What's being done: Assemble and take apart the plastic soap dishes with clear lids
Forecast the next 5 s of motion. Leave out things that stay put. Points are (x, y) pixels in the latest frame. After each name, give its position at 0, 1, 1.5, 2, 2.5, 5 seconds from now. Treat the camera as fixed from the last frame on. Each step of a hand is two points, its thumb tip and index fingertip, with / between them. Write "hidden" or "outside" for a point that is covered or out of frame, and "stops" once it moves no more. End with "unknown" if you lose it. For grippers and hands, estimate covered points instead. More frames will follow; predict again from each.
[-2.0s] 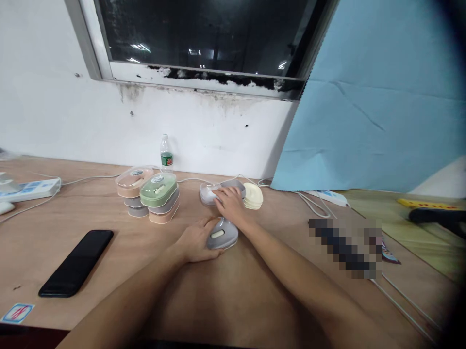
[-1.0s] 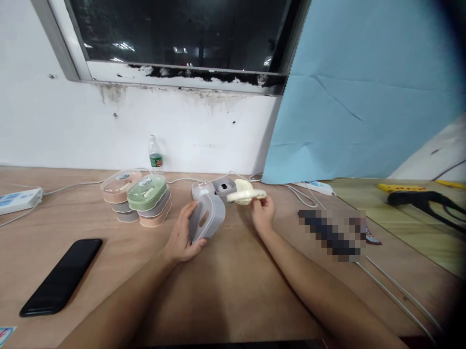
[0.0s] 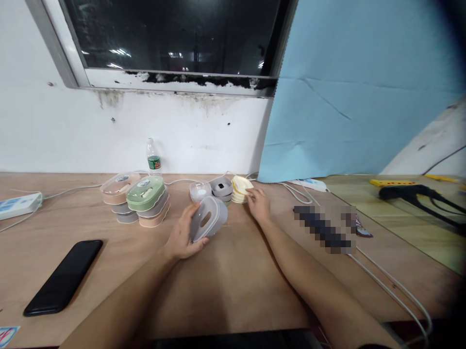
gray soap dish body: (208, 219) (187, 205) (219, 179) stops
green soap dish body: (146, 195) (146, 195) (150, 193) (159, 195) (159, 193) (200, 237)
clear lid with sticker: (145, 184) (145, 184) (146, 183) (160, 187) (159, 183) (198, 191)
right hand: (248, 195)/(246, 190) (206, 229)/(195, 227) (225, 186)/(220, 183) (226, 213)/(220, 211) (227, 212)/(222, 211) (201, 193)/(205, 186)

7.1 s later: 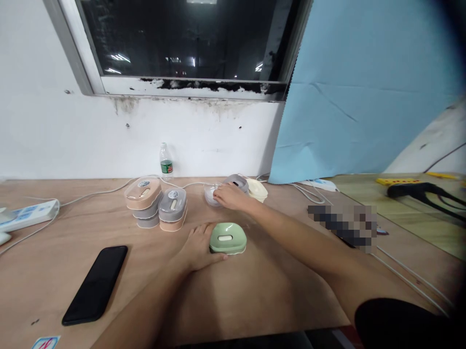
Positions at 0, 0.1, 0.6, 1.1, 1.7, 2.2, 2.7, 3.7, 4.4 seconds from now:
green soap dish body: (227, 238) (227, 239) (223, 237) (217, 228) (244, 221) (280, 183) (260, 182) stops
cream drain tray: (226, 238) (226, 239) (223, 236) (231, 237) (245, 240) (253, 234) (252, 234) (248, 224) (262, 218)
left hand: (228, 258)/(221, 224) (228, 259)/(220, 224) (221, 253)/(215, 225) (218, 240)/(208, 215) (233, 242)/(225, 217) (239, 239)/(232, 224) (238, 241)/(232, 225) (223, 223)/(221, 219) (186, 207)/(173, 195)
right hand: (214, 197)/(216, 198) (212, 199)/(211, 193) (177, 223)/(169, 202) (210, 229)/(204, 206) (257, 217)/(254, 222) (297, 185)/(292, 187) (262, 189)/(266, 183) (247, 233)/(242, 219) (255, 208)/(253, 208)

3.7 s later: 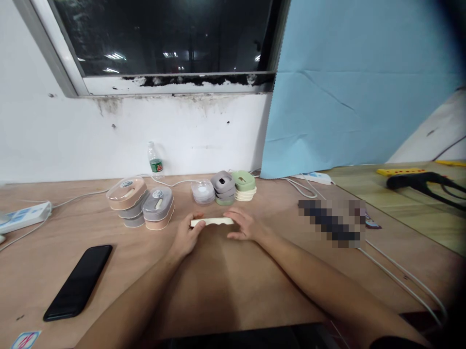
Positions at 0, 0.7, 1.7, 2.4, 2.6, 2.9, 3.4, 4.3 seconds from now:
green soap dish body: (244, 180) (244, 180) (244, 180) (244, 178) (242, 168) (220, 176) (227, 173) (227, 173)
cream drain tray: (212, 222) (233, 216) (262, 207) (267, 210) stops
gray soap dish body: (158, 205) (161, 202) (191, 213) (207, 227) (208, 227) (208, 228) (207, 227) (207, 235)
clear lid with sticker: (157, 196) (161, 196) (192, 205) (209, 220) stops
cream drain tray: hidden hidden (193, 216) (209, 243) (207, 244) (207, 246) (205, 245) (214, 247)
left hand: (203, 220)/(204, 216) (168, 206)/(155, 195) (193, 224)/(186, 206) (207, 240)/(205, 217) (207, 240)/(205, 217) (207, 241)/(205, 218) (206, 241)/(204, 216) (204, 238)/(201, 212)
right hand: (228, 230)/(225, 216) (241, 205)/(241, 204) (269, 199)/(271, 200) (245, 188)/(246, 181) (241, 179)/(243, 172) (219, 183)/(219, 176) (222, 206)/(220, 197) (223, 223)/(220, 208)

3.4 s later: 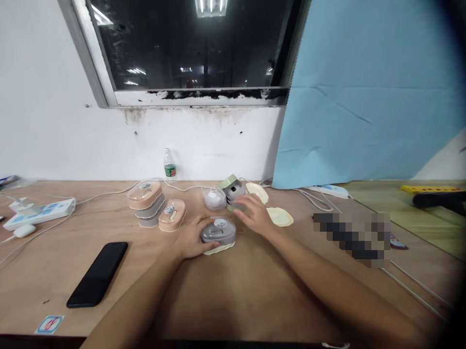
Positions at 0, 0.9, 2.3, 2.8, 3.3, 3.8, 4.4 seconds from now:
gray soap dish body: (218, 233) (219, 240) (218, 241) (230, 224) (235, 216) (250, 184) (234, 184)
clear lid with sticker: (219, 226) (219, 225) (214, 195) stops
cream drain tray: (219, 247) (229, 250) (229, 250) (229, 250) (229, 250) (228, 244) (228, 242)
left hand: (217, 246)/(216, 221) (216, 243)/(213, 217) (217, 195)/(207, 192) (225, 233)/(219, 214) (221, 221)/(216, 209) (225, 232)/(223, 215) (230, 261)/(229, 230)
right hand: (234, 212)/(232, 203) (235, 229)/(232, 214) (230, 261)/(220, 229) (243, 227)/(237, 216) (251, 210)/(250, 218) (252, 193)/(255, 197) (242, 210)/(244, 215)

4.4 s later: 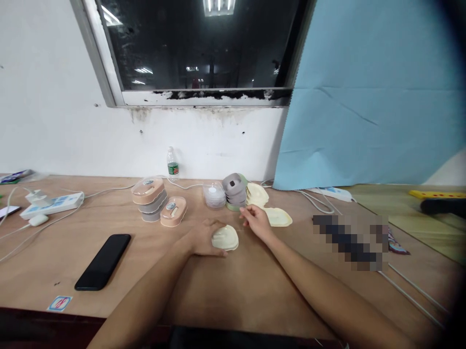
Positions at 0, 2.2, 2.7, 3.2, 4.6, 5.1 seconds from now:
cream drain tray: (225, 238) (276, 213) (276, 213) (276, 213) hidden hidden
pink soap dish body: (173, 212) (219, 239) (222, 236) hidden hidden (227, 231)
clear lid with sticker: (172, 207) (217, 212) (208, 188) (212, 190) (218, 189) (218, 189)
cream drain tray: hidden hidden (222, 234) hidden (274, 206) (282, 211)
left hand: (227, 256)/(228, 227) (212, 216)/(212, 201) (215, 220)/(214, 209) unknown
right hand: (241, 208)/(243, 214) (225, 246)/(220, 227) (215, 206)/(212, 207) (217, 204)/(214, 198) (287, 205)/(284, 200) (299, 204)/(296, 205)

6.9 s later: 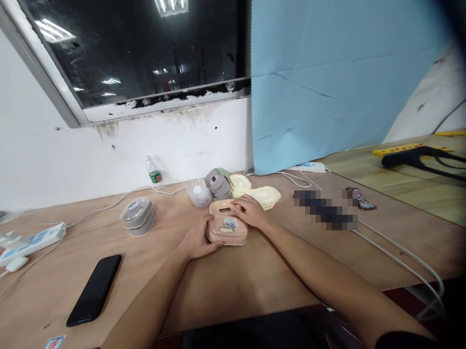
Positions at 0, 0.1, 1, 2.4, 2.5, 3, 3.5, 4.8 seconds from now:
pink soap dish body: (227, 231) (226, 233) (218, 234) (213, 225) (213, 225) (212, 221) (229, 202) (226, 205)
clear lid with sticker: (229, 224) (226, 227) (181, 208) stops
cream drain tray: (226, 231) (226, 233) (217, 234) (212, 226) (210, 226) (217, 240) (216, 237) (259, 186)
left hand: (220, 244)/(215, 216) (219, 243)/(215, 217) (183, 212)/(172, 209) (211, 238)/(207, 217) (210, 235)/(206, 216) (210, 235)/(207, 215) (211, 236)/(208, 217) (160, 207)/(147, 201)
right hand: (232, 207)/(229, 205) (231, 208)/(229, 207) (231, 209)/(228, 210) (223, 239)/(215, 209) (224, 239)/(216, 206) (225, 225)/(218, 207) (242, 195)/(243, 192) (273, 183)/(270, 178)

